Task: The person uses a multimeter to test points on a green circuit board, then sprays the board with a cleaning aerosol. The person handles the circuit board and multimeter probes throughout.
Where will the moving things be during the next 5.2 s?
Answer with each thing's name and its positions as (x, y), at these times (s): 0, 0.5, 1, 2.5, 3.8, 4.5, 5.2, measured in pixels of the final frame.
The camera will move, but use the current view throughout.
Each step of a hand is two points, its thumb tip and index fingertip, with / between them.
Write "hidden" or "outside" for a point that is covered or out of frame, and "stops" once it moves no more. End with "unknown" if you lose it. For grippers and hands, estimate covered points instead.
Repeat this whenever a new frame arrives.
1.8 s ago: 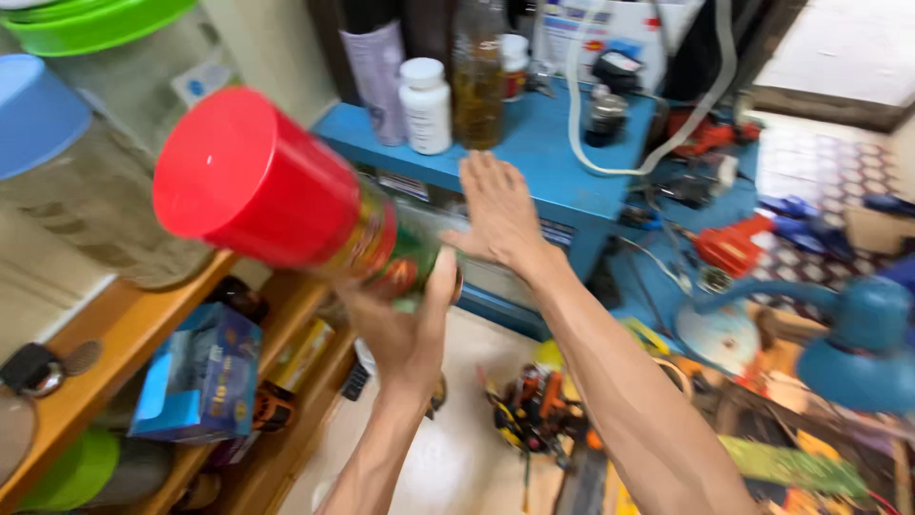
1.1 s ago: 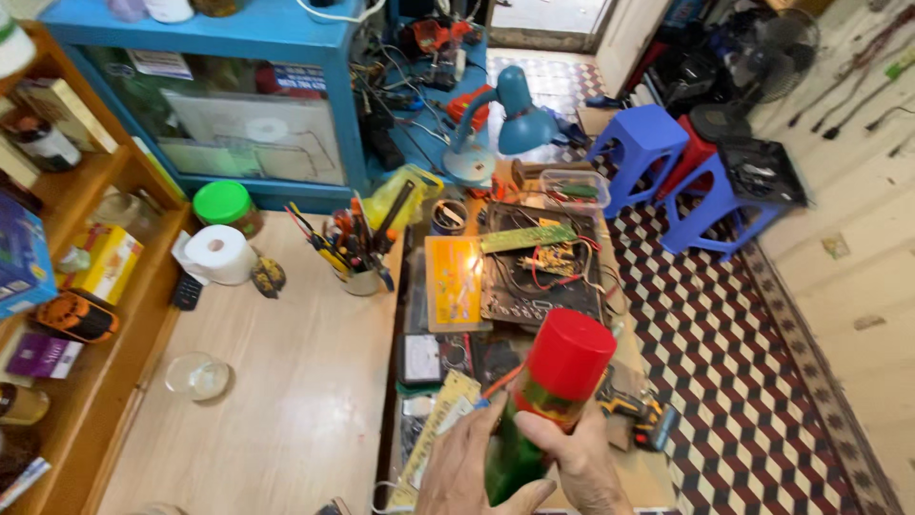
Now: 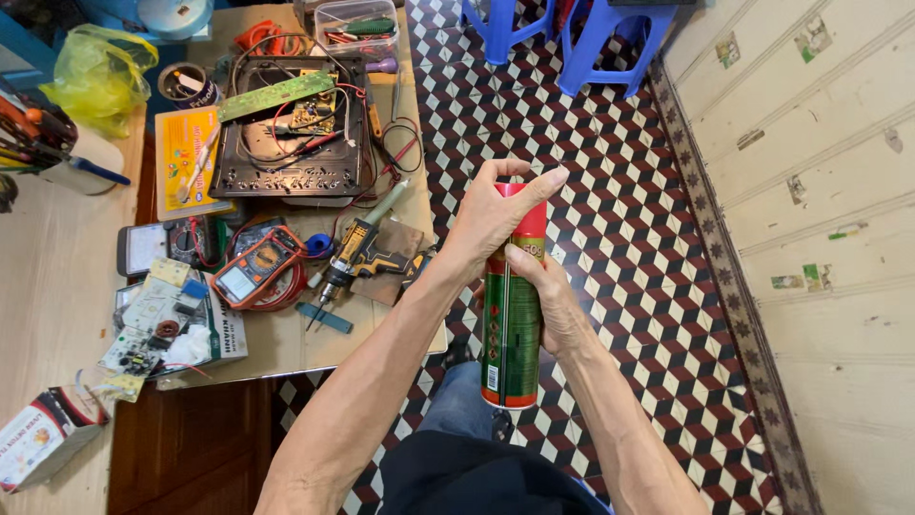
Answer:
green aerosol spray can: (512, 322) (533, 176) (493, 82) (325, 16) outside outside outside
red plastic spray can cap: (523, 210) (507, 23) outside outside outside outside outside
left hand: (555, 181)/(523, 172) (533, 62)/(525, 70) outside outside/(258, 2) outside outside outside
right hand: (516, 252)/(491, 263) (508, 134)/(510, 132) (466, 78)/(457, 80) (319, 28)/(292, 40) outside outside outside

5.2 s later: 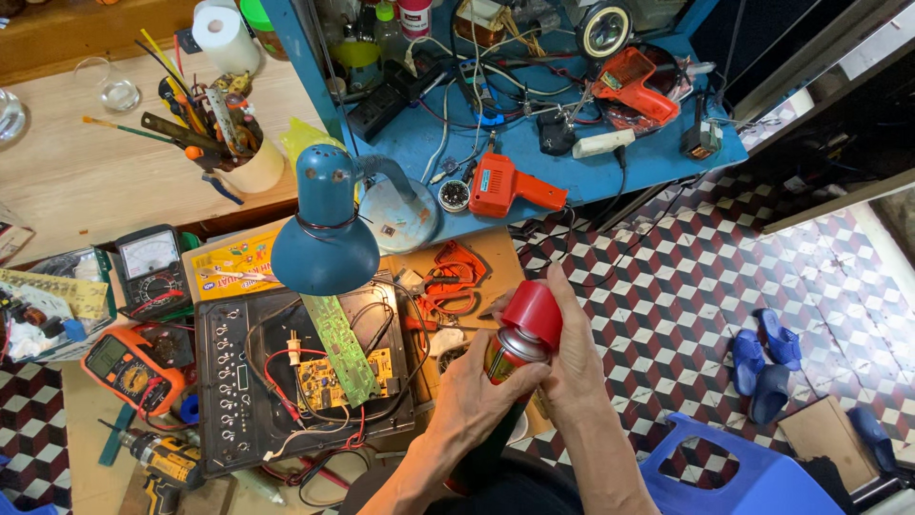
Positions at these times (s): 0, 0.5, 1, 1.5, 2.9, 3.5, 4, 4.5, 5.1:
green aerosol spray can: (497, 393) (496, 392) (513, 364) (459, 368) (423, 447) (429, 479) (451, 452) (443, 438) (435, 450)
red plastic spray can cap: (532, 312) (541, 306) (541, 289) (633, 193) (575, 182) stops
long green circuit board: (337, 345) (337, 345) (337, 345) (337, 345) (337, 345) (326, 348) (337, 348) (338, 371) (386, 342)
left hand: (540, 369)/(506, 339) (537, 372)/(500, 337) (545, 378)/(500, 300) (497, 366)/(442, 313) outside/(409, 421) (352, 391)/(338, 386) (349, 381)/(347, 379) (323, 407)/(326, 388) (352, 369)/(374, 356)
right hand: (558, 271)/(529, 289) (580, 264)/(535, 279) (576, 260)/(530, 270) (614, 195)/(649, 183) (406, 450)/(454, 378) (435, 402)/(468, 354) (462, 362)/(461, 338) (426, 388)/(453, 330) (410, 428)/(421, 368)

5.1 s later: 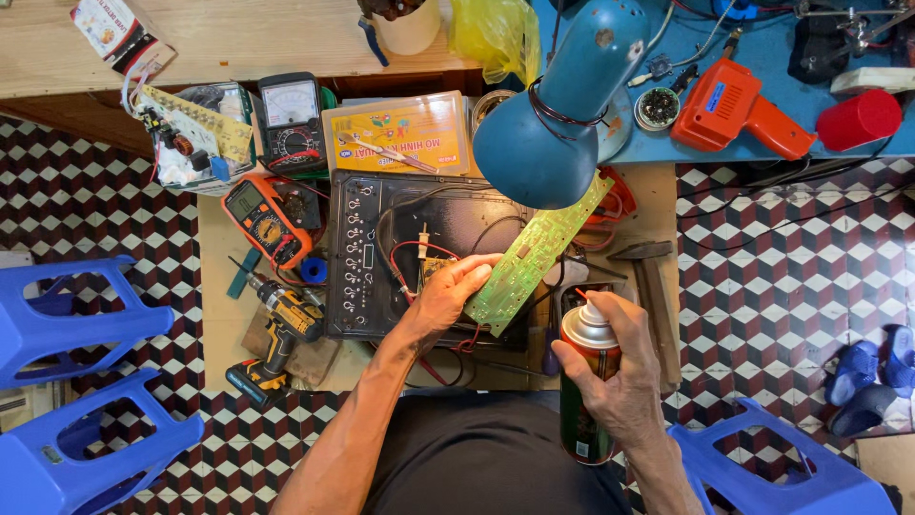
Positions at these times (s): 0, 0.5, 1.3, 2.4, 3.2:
green aerosol spray can: (588, 383) (574, 381) (583, 357) (547, 345) (573, 330)
long green circuit board: (536, 253) (524, 258) (524, 250) (497, 249) (498, 263)
left hand: (487, 269)/(506, 260) (480, 272)/(499, 263) (464, 267)/(481, 260) (446, 266)/(457, 255) (444, 277)/(457, 267)
right hand: (557, 352)/(592, 298) (535, 352)/(569, 304) (551, 324)/(594, 278) (512, 305)/(547, 261) (550, 283)/(598, 246)

